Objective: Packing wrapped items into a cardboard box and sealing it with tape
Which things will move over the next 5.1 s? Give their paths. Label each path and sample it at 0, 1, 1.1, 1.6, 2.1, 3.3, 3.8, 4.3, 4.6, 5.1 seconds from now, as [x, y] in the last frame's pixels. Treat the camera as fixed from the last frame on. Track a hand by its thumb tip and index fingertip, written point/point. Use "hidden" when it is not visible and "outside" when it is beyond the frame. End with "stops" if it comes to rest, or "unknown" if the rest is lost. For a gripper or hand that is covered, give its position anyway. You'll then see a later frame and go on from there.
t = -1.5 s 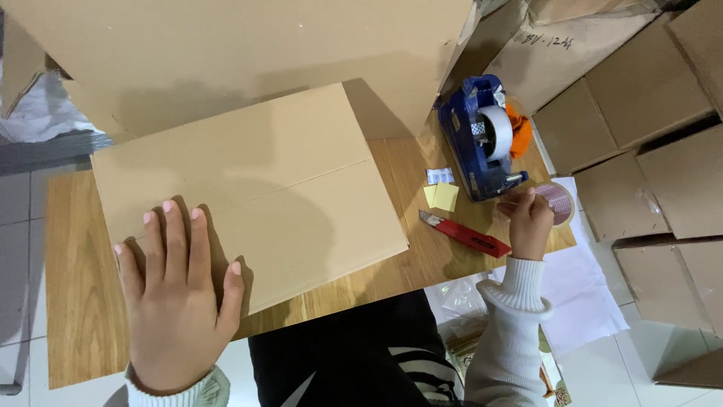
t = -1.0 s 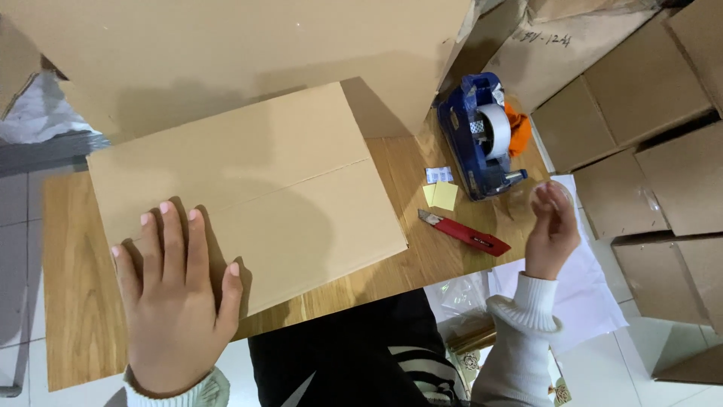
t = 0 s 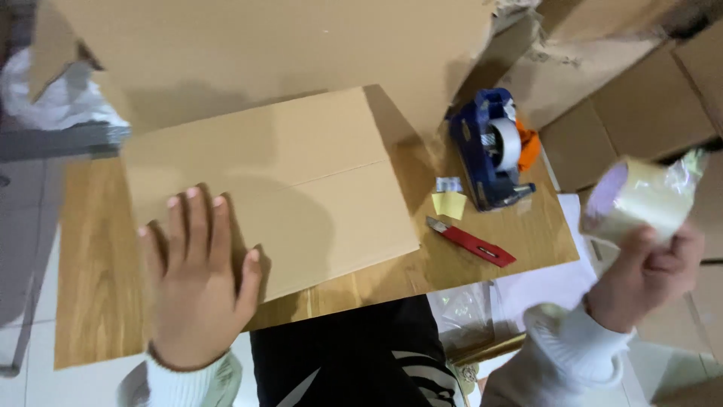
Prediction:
roll of clear packing tape: [635, 203] [228, 178] [234, 182] [191, 192] [164, 205] [172, 198] [163, 202] [166, 203] [164, 193] [198, 186]
left hand: [252, 252]/[218, 197] [222, 239]/[222, 227] [208, 237]/[209, 234] [67, 202]/[68, 157] [78, 184]/[68, 162] [90, 168]/[110, 199] [5, 149]/[13, 188] outside outside [48, 221]/[70, 241]
right hand: [648, 227]/[649, 224] [248, 136]/[228, 135] [239, 142]/[218, 142] [165, 158]/[159, 171] [182, 236]/[132, 155] [200, 213]/[150, 170] [204, 231]/[151, 152] [193, 208]/[149, 173] [212, 203]/[156, 126] [219, 193]/[177, 160]

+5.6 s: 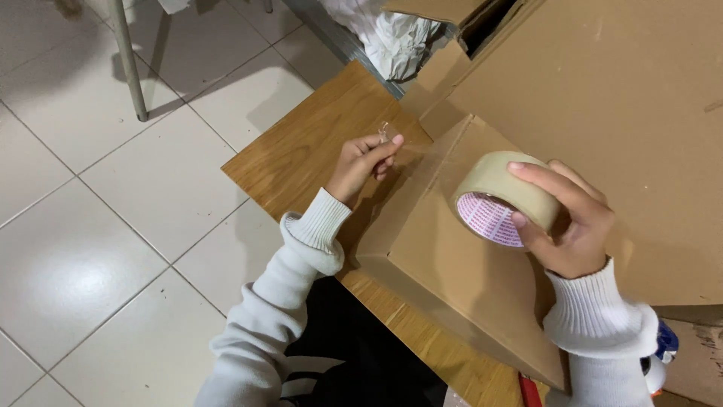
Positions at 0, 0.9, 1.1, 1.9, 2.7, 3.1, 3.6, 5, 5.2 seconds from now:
roll of clear packing tape: [506, 199] [505, 203] [505, 201] [511, 201] [509, 193] [533, 211] [562, 233] [579, 256] [576, 255]
left hand: [400, 140]/[382, 164] [409, 165]/[393, 185] [417, 174]/[398, 197] [375, 201]/[411, 165] [443, 224]/[484, 148] [448, 232]/[492, 165] [447, 229]/[497, 164] [498, 280]/[491, 197] [493, 283]/[506, 211]
right hand: [513, 212]/[516, 167] [512, 214]/[514, 171] [512, 216]/[513, 171] [511, 210]/[511, 168] [506, 214]/[523, 173] [542, 227]/[527, 183] [557, 265]/[579, 204] [566, 266]/[580, 224] [564, 264]/[577, 220]

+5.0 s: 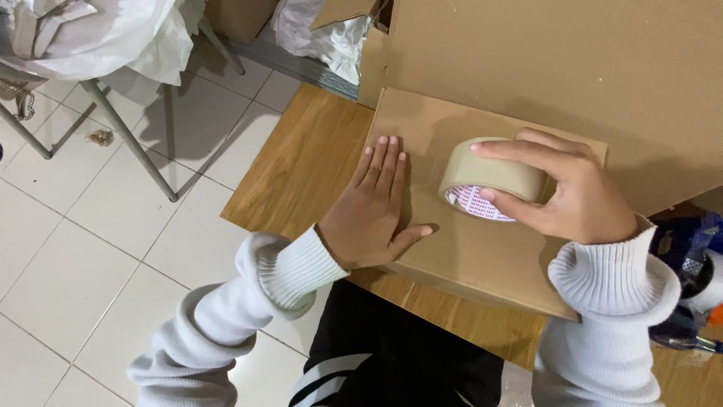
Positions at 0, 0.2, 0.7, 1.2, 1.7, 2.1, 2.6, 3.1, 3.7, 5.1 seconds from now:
roll of clear packing tape: [490, 181] [489, 180] [480, 173] [478, 173] [545, 189] [531, 188] [545, 197] [544, 198] [534, 193] [597, 205]
left hand: [432, 230]/[410, 157] [435, 235]/[427, 165] [432, 237]/[436, 171] [440, 242]/[439, 172] [448, 238]/[443, 167] [495, 234]/[477, 171] [498, 244]/[488, 174] [465, 229]/[429, 153] [516, 243]/[487, 165] [580, 273]/[543, 169]
right hand: [484, 195]/[477, 151] [483, 193]/[475, 148] [501, 194]/[498, 148] [504, 197]/[493, 152] [568, 203]/[553, 156] [547, 203]/[563, 156] [564, 216]/[591, 175] [565, 216]/[594, 174] [551, 203]/[566, 161] [600, 221]/[664, 197]

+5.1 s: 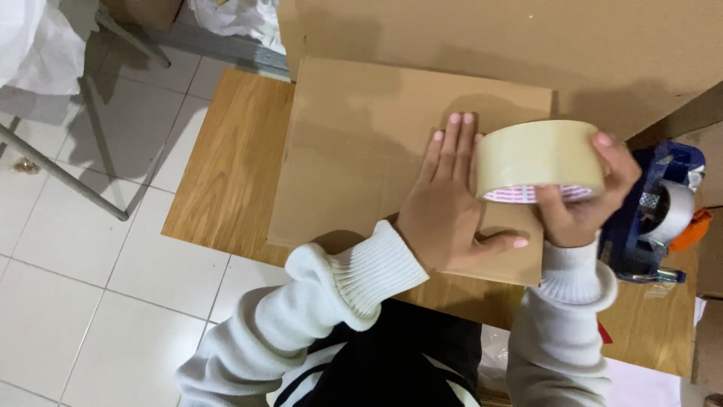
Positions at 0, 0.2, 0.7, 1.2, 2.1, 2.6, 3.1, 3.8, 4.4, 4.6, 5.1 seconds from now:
roll of clear packing tape: [539, 163] [545, 160] [546, 159] [528, 204] [457, 327] [479, 371] [474, 379] [466, 394] [456, 390] [455, 391] [441, 385]
small closed cardboard box: [412, 170] [416, 166] [419, 173] [422, 187] [361, 221] [360, 209] stops
left hand: [528, 241]/[478, 133] [526, 239]/[483, 135] [416, 218]/[417, 140] [349, 203]/[322, 154] [384, 217]/[379, 156] [384, 216]/[378, 155] [388, 218]/[377, 154] [405, 254]/[373, 152] [415, 310]/[425, 247] [415, 311]/[425, 247] [421, 315]/[422, 245]
right hand: [545, 179]/[604, 146] [557, 174]/[606, 139] [559, 171]/[607, 136] [539, 222]/[600, 208] [446, 358]/[457, 354] [498, 397]/[488, 370] unknown

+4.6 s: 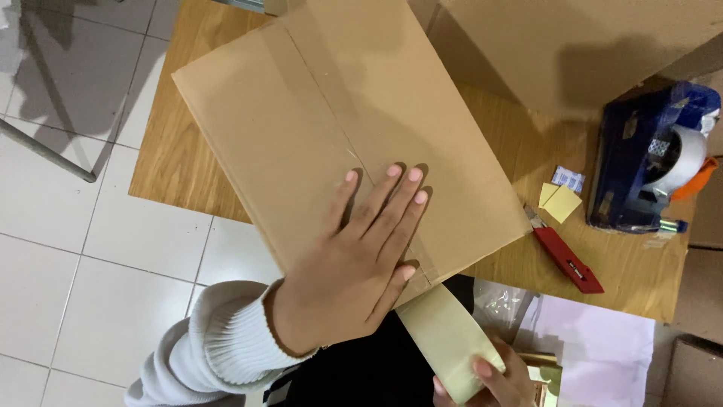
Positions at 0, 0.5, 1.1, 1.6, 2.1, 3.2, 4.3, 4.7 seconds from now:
roll of clear packing tape: [450, 343] [436, 337] [408, 322] [342, 307] [346, 303] [332, 314] [338, 322] [336, 330]
small closed cardboard box: [351, 145] [351, 145] [345, 144] [303, 146] stops
red utility knife: [564, 253] [564, 253] [564, 253] [564, 253] [564, 253] [542, 252] [391, 322] [439, 284]
left hand: [414, 265]/[426, 194] [421, 270]/[423, 192] [347, 313]/[331, 262] [311, 346]/[290, 324] [329, 307]/[313, 270] [338, 316]/[351, 285] [339, 300]/[356, 285] [341, 315]/[358, 310]
right hand: [440, 369]/[483, 359] [442, 366]/[453, 337] [393, 382]/[434, 322] [342, 355]/[330, 328] [353, 319]/[364, 326] [544, 267]/[549, 247] [437, 317]/[382, 300] [482, 293]/[429, 271]

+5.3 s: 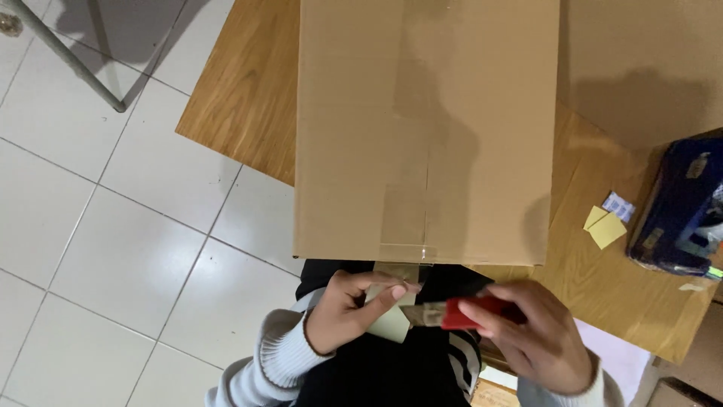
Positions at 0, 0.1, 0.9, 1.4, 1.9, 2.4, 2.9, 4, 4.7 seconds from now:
roll of clear packing tape: [389, 313] [387, 318] [390, 329] [379, 314] [374, 307] [373, 308] [372, 306] [369, 298] [368, 294]
red utility knife: [469, 313] [463, 305] [456, 285] [585, 247] [593, 256] stops
left hand: [402, 292]/[416, 289] [401, 298]/[414, 293] [409, 320]/[422, 321] [396, 306]/[410, 303] [390, 303]/[403, 298] [390, 303]/[398, 300] [388, 305]/[397, 300] [385, 301]/[395, 295] [382, 290]/[393, 283]
right hand: [488, 325]/[468, 307] [482, 311]/[460, 298] [475, 289]/[456, 274] [579, 255]/[598, 243] [425, 362]/[446, 274] [394, 296]/[431, 300] [389, 285]/[413, 282] [417, 307]/[408, 310] [407, 279]/[399, 280]

